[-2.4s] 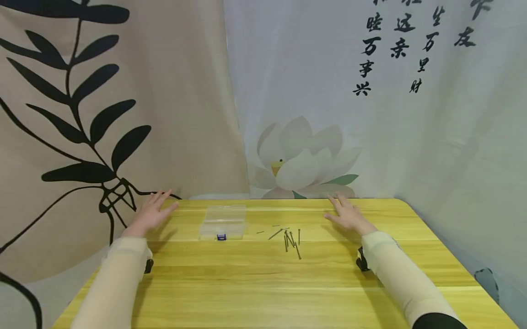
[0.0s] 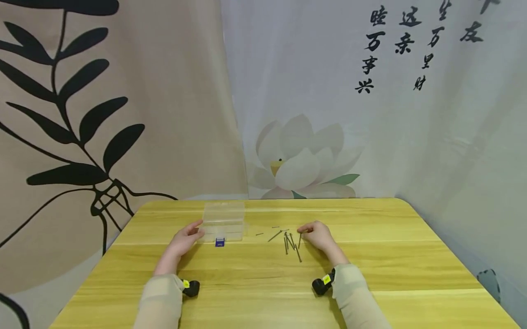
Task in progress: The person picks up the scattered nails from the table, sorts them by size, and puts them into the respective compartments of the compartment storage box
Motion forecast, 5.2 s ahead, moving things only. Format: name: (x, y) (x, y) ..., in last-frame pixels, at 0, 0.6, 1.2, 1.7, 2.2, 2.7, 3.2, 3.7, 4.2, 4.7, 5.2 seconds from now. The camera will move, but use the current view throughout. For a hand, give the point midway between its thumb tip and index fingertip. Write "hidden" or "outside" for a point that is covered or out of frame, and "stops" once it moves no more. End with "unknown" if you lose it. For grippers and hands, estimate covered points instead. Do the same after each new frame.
long dark metal nail: (300, 240) (299, 243) (298, 245) (300, 234) (299, 223) (299, 215) (295, 216) (285, 212) (268, 202) (255, 200) (238, 207)
right hand: (295, 233) (296, 235) (299, 237) (304, 230) (304, 220) (304, 214) (301, 215) (289, 211) (270, 202) (257, 199) (242, 205)

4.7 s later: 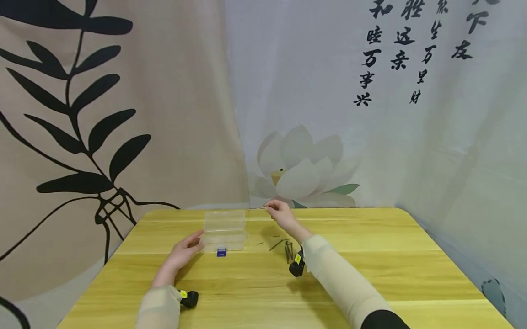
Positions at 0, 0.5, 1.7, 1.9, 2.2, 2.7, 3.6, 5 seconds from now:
long dark metal nail: (257, 208) (241, 215) (233, 233) (234, 239) stops
right hand: (260, 207) (244, 214) (237, 232) (242, 228) (261, 225) (284, 234) (282, 241) (286, 235)

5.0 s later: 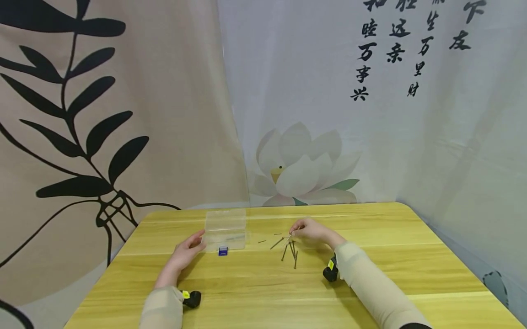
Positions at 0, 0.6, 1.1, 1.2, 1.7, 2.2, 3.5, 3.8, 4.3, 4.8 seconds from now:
long dark metal nail: (289, 241) (287, 218) (286, 219) (285, 219) (268, 217) (251, 215) (236, 229) (235, 237) stops
right hand: (286, 232) (288, 212) (287, 210) (285, 210) (268, 209) (252, 208) (236, 225) (236, 227) (252, 224) (282, 228)

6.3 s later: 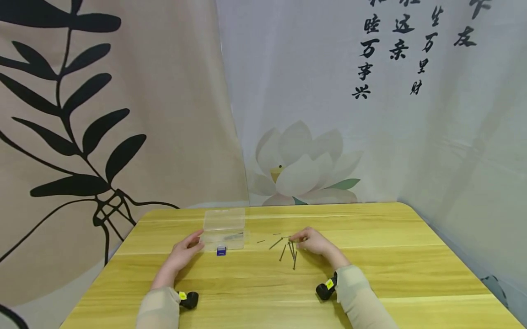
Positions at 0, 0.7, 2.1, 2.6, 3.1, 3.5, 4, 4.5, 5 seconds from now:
long dark metal nail: (293, 249) (293, 252) (293, 237) (293, 235) (290, 230) (284, 222) (281, 205) (267, 196) (249, 202)
right hand: (288, 242) (288, 246) (293, 230) (293, 229) (290, 224) (286, 217) (282, 201) (269, 192) (250, 198)

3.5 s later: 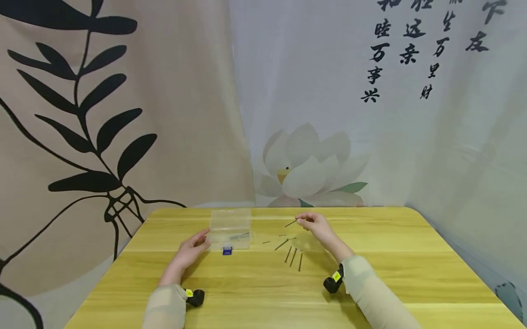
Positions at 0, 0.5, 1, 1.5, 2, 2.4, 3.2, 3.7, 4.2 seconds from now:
long dark metal nail: (291, 223) (288, 206) (275, 197) (256, 202) (242, 216) (238, 220) (238, 229) (238, 231) (240, 235)
right hand: (292, 218) (289, 202) (276, 193) (257, 199) (244, 210) (241, 215) (240, 223) (240, 226) (244, 225)

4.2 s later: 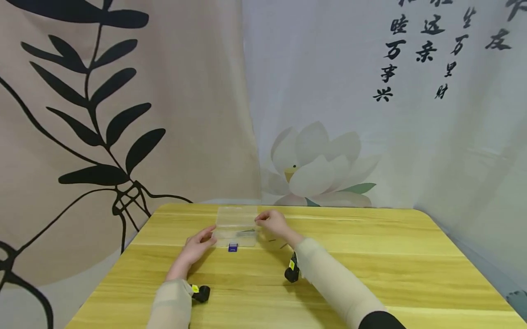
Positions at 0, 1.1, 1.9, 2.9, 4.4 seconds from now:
long dark metal nail: (299, 257) (299, 257) (300, 256) (299, 257) (304, 231)
right hand: (251, 222) (297, 238) (297, 247) (298, 248) (307, 225)

